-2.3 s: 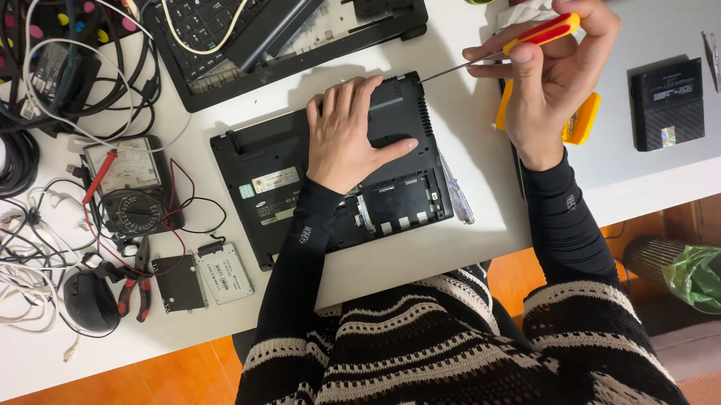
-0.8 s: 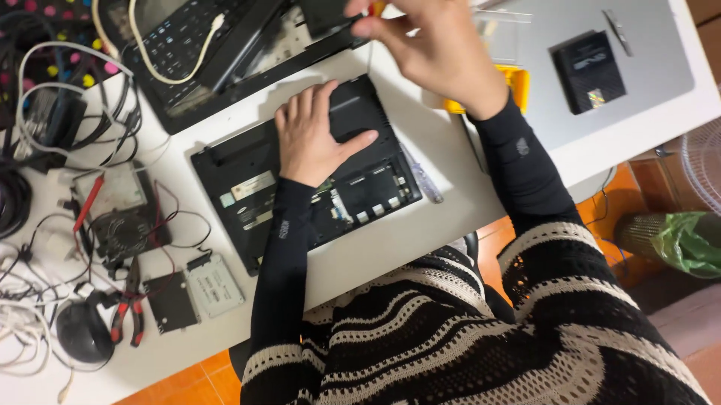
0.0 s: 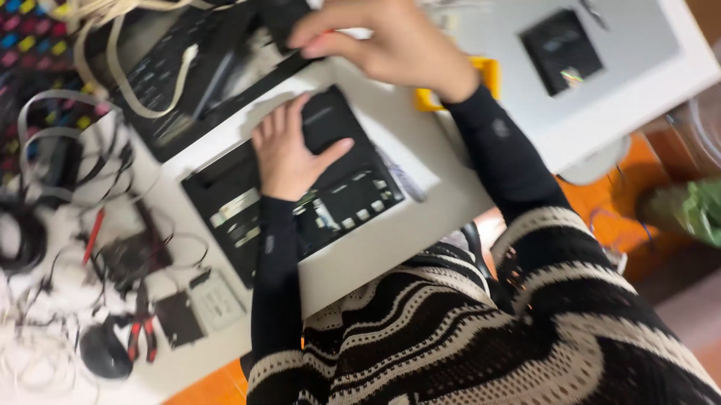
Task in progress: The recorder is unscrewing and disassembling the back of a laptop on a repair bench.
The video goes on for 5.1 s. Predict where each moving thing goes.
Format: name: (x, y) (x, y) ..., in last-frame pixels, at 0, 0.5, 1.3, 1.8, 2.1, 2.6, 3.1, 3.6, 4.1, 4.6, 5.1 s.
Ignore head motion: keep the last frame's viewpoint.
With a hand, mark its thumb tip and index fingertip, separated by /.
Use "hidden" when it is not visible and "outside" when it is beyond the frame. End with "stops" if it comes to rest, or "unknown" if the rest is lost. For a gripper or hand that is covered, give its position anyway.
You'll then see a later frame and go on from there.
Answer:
red and yellow screwdriver: (317, 37) (311, 37) (299, 42) (306, 55) (298, 55) (304, 50) (301, 48) (296, 39) (300, 33) (296, 29) (304, 31)
left hand: (345, 141)/(300, 92) (341, 142)/(293, 92) (324, 79)/(317, 71) (326, 90)/(315, 75) (325, 99)/(310, 73) (322, 95)/(312, 76) stops
right hand: (316, 52)/(306, 45) (312, 49)/(289, 24) (310, 50)/(279, 10) (309, 58)/(288, 32) (301, 73)/(275, 22) (306, 56)/(282, 19) (304, 42)/(276, 13) (303, 36)/outside (294, 28)/outside (288, 38)/outside (295, 27)/outside

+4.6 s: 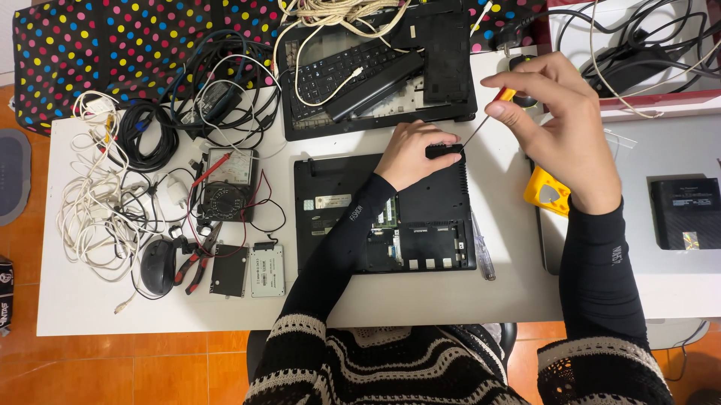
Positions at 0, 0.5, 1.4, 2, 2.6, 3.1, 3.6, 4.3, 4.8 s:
right hand: (485, 109)/(490, 80) (489, 104)/(490, 80) (498, 102)/(497, 66) (490, 114)/(489, 93) (489, 110)/(488, 85) (497, 106)/(488, 69) (484, 119)/(485, 90) (504, 106)/(501, 78) (500, 96)/(505, 72)

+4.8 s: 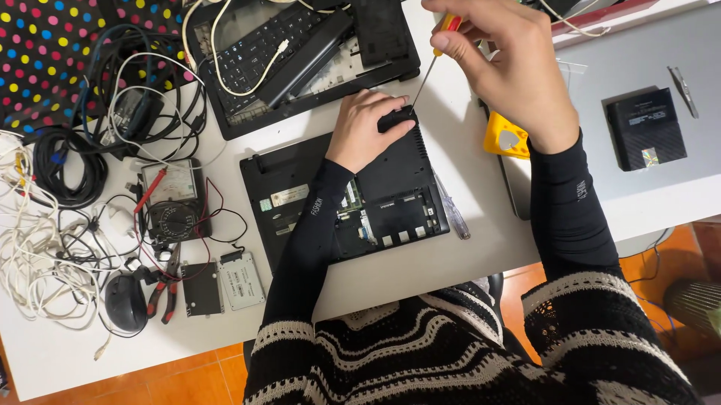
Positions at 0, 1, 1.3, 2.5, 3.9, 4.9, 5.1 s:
red and yellow screwdriver: (438, 49) (681, 83) (676, 90) (689, 83) (248, 133) (245, 130) (251, 124)
left hand: (411, 125)/(405, 102) (434, 142)/(422, 106) (435, 142)/(424, 106) (412, 152)/(388, 102) (307, 175)/(266, 139) stops
right hand: (437, 39)/(437, 9) outside outside outside/(709, 96) (245, 124)/(243, 109) (240, 121)/(239, 105) (244, 112)/(242, 98)

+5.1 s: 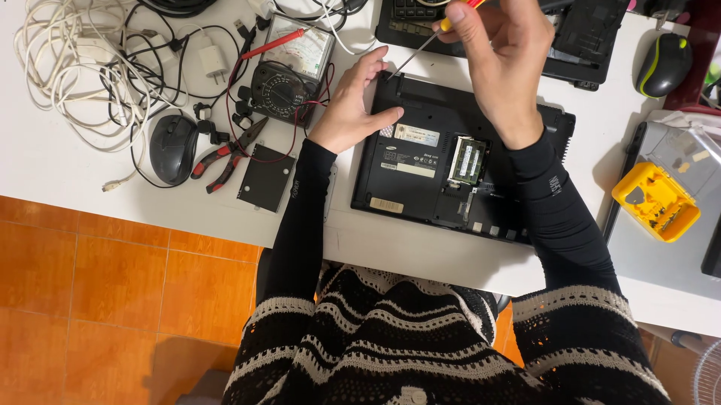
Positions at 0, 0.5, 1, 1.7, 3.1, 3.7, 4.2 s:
red and yellow screwdriver: (444, 26) (416, 32) (393, 37) (390, 38) (390, 15) (395, 17) (397, 6)
left hand: (400, 113)/(383, 49) (393, 111)/(378, 51) (394, 110)/(384, 53) (389, 109)/(380, 50) (364, 68)/(376, 60) (378, 83)/(375, 47) (375, 77)/(375, 50)

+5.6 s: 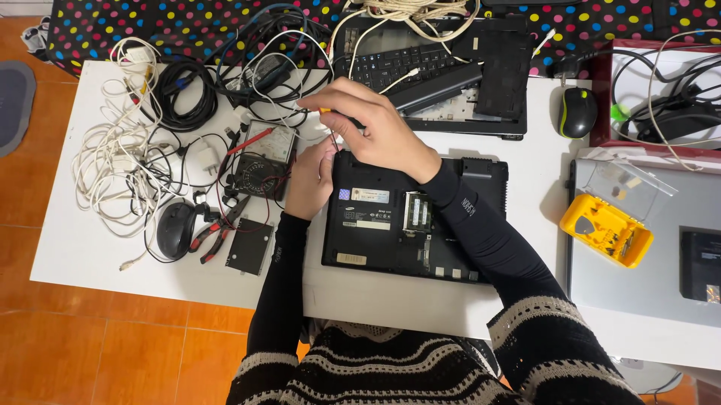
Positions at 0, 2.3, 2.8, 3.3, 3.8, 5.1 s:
red and yellow screwdriver: (327, 115) hidden (355, 121) (351, 125) (346, 128) (350, 120)
left hand: (330, 153)/(336, 133) (339, 165)/(338, 137) (352, 170)/(344, 148) (346, 163)/(342, 150) (343, 163)/(340, 151) (346, 161)/(337, 141)

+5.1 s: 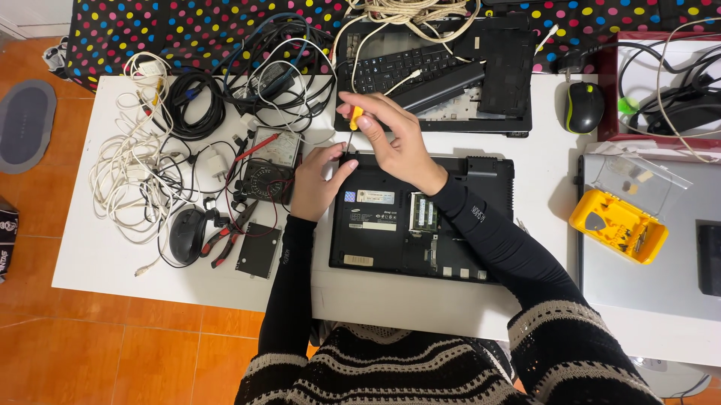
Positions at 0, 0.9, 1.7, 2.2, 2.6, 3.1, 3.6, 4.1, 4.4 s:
left hand: (354, 164)/(344, 144) (355, 166)/(342, 143) (357, 173)/(320, 125) (358, 173)/(322, 125) stops
right hand: (357, 119)/(344, 94) (351, 126)/(344, 105) (352, 128)/(343, 108) (350, 132)/(346, 111) (352, 125)/(346, 102) (353, 123)/(346, 99) (352, 127)/(344, 106) stops

